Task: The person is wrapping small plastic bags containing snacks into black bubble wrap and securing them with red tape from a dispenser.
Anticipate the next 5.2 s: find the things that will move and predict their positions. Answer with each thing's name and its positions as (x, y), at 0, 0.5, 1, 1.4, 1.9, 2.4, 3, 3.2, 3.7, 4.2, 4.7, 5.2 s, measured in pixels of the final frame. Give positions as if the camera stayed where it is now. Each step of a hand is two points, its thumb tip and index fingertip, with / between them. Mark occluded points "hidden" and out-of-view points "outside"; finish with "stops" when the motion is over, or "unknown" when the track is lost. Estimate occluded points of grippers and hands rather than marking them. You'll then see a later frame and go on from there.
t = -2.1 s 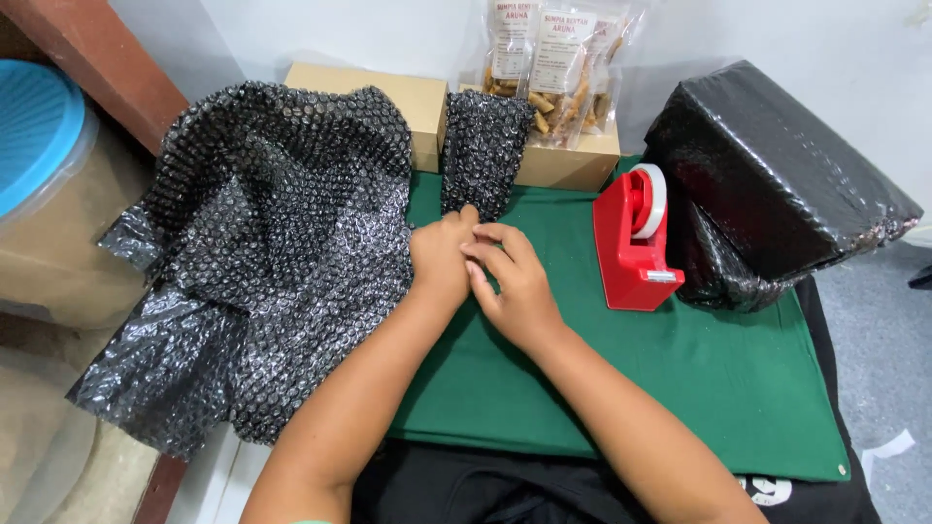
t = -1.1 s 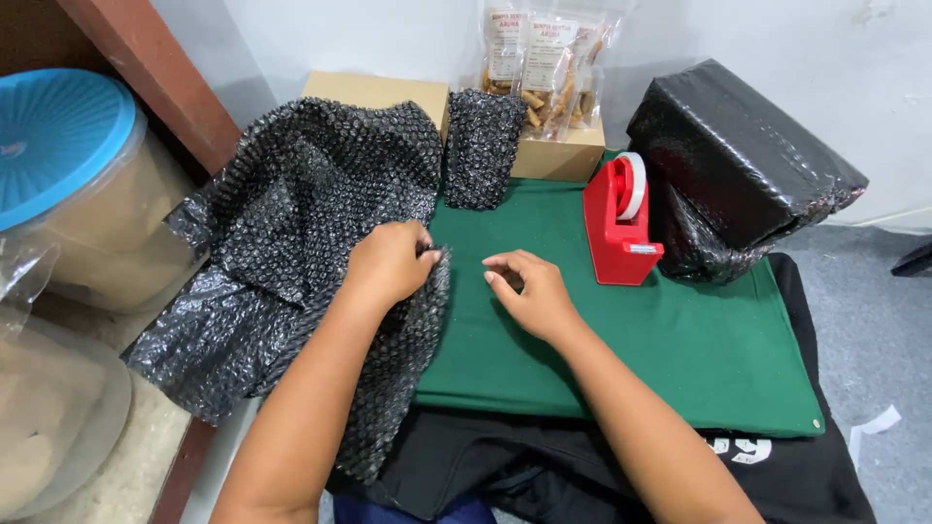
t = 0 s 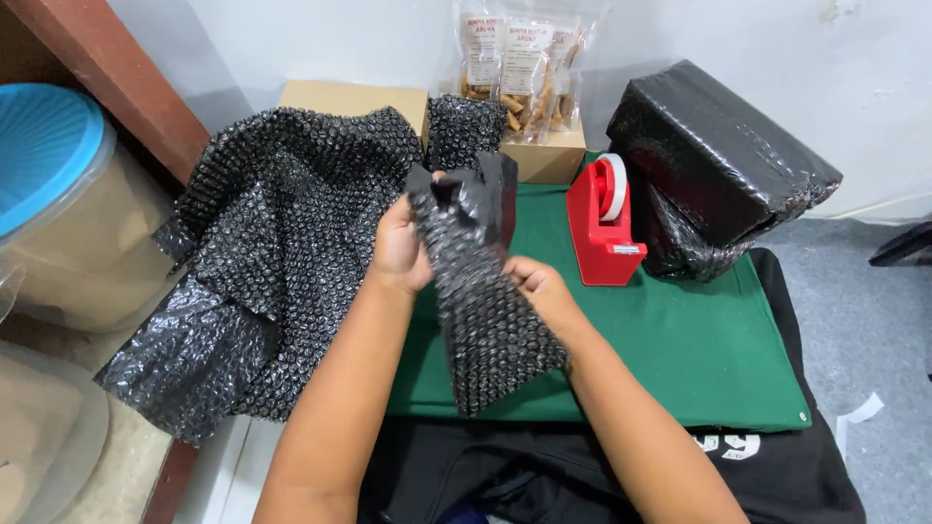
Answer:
small black bubble wrap sheet: (481, 291) (499, 261) (485, 269) (490, 283) stops
clear snack bag with white label: (524, 76) (524, 76) (524, 76) (524, 76) (529, 71) (535, 93) (504, 233) (506, 226) (501, 233) (503, 227) (503, 231) (509, 220)
left hand: (432, 187)/(449, 185) (451, 227)/(439, 210) (495, 315)/(479, 272) (492, 222)/(473, 174) (519, 168)/(505, 119) (493, 147)/(471, 120) (500, 219)/(505, 210) (497, 208)/(504, 199) (484, 203)/(458, 186) (496, 210)/(484, 176) (505, 221)/(493, 188) (498, 208)/(497, 199)
right hand: (494, 290)/(500, 273) (539, 266)/(553, 247) (490, 299)/(485, 263) (558, 190)/(554, 169) (545, 119)/(551, 117) (559, 153)/(556, 156) (535, 198)/(521, 201) (543, 203)/(536, 197) (524, 217)/(538, 190) (520, 228)/(539, 177) (529, 223)/(536, 198) (531, 214)/(542, 190)

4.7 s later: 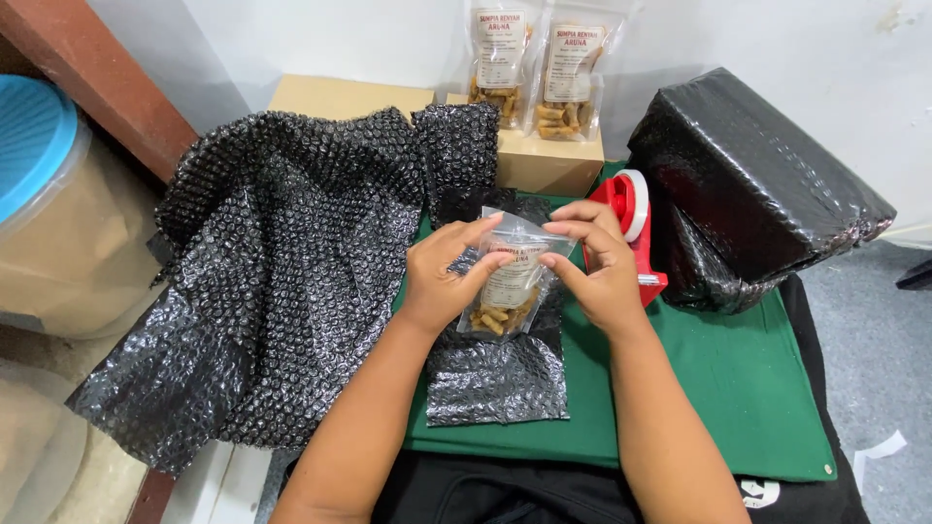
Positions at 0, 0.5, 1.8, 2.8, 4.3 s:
left hand: (512, 255)/(500, 218) (505, 241)/(504, 232) (501, 237)/(500, 217) (508, 254)/(495, 228) (528, 273)/(523, 258)
right hand: (539, 254)/(547, 226) (542, 246)/(555, 220) (557, 240)/(572, 209) (547, 253)/(554, 235) (535, 262)/(538, 260)

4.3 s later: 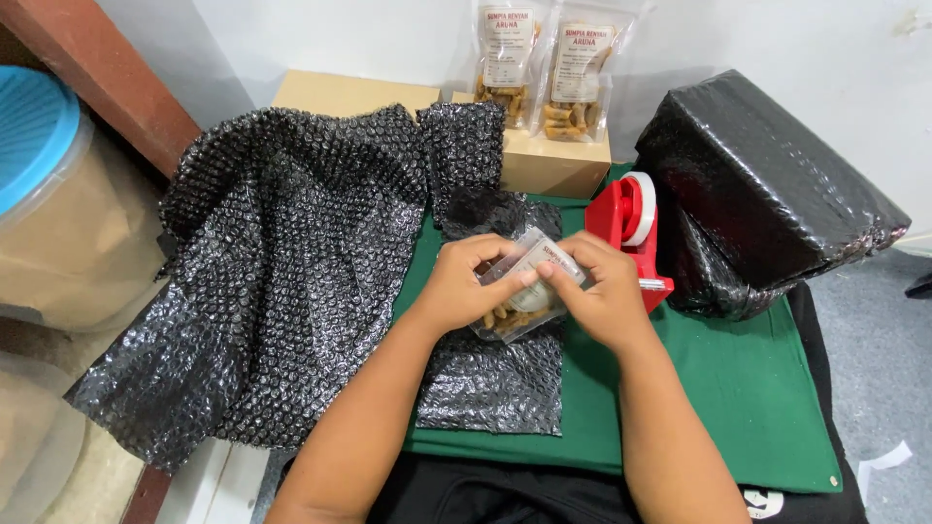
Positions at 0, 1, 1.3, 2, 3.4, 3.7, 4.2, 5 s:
small black bubble wrap sheet: (492, 349) (508, 310) (501, 322) (501, 322) (504, 296) (506, 289) (508, 272) (494, 249)
clear snack bag with white label: (524, 287) (604, 232) (586, 232) (509, 326) (507, 337) (508, 333) (495, 327) (498, 298)
left hand: (533, 275)/(528, 259) (505, 296)/(504, 258) (479, 209)/(495, 196) (470, 325)/(455, 291) (482, 342)/(459, 279) (493, 303)/(467, 240) (474, 203)/(474, 190) (483, 332)/(490, 288)
right hand: (540, 264)/(543, 262) (667, 205)/(667, 194) (653, 206)/(655, 193) (559, 309)/(565, 289) (554, 314)/(551, 293) (552, 314)/(549, 291) (526, 329)/(522, 320) (511, 328)/(510, 292)

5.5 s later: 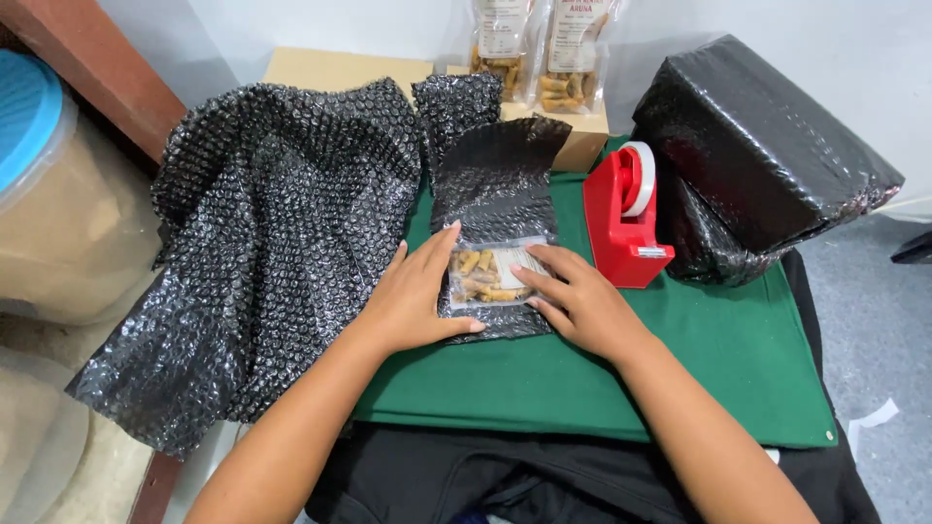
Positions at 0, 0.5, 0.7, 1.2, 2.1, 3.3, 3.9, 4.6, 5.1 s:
left hand: (476, 329)/(460, 226) (479, 353)/(488, 269) (477, 336)/(489, 267) (479, 312)/(488, 264) (475, 322)/(490, 266) (468, 308)/(470, 242) (469, 301)/(486, 276) (472, 292)/(476, 273) (506, 328)/(509, 292)
right hand: (533, 298)/(515, 273) (524, 338)/(512, 275) (526, 331)/(513, 278) (529, 323)/(517, 277) (555, 271)/(551, 257) (546, 303)/(537, 279) (550, 312)/(540, 301) (545, 310)/(551, 308) (537, 307)/(549, 311)

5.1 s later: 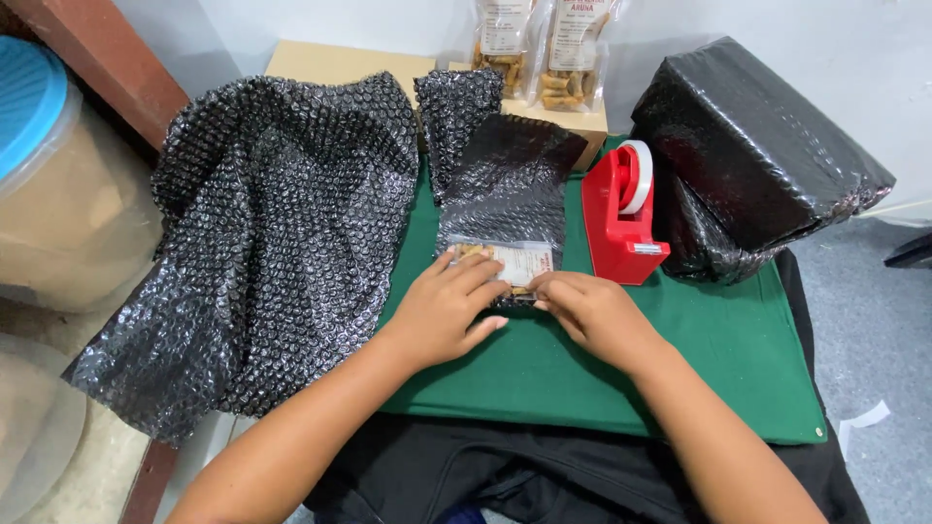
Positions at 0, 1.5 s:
left hand: (504, 321)/(508, 286) (467, 290)/(491, 272)
right hand: (536, 301)/(547, 305) (541, 297)/(524, 278)

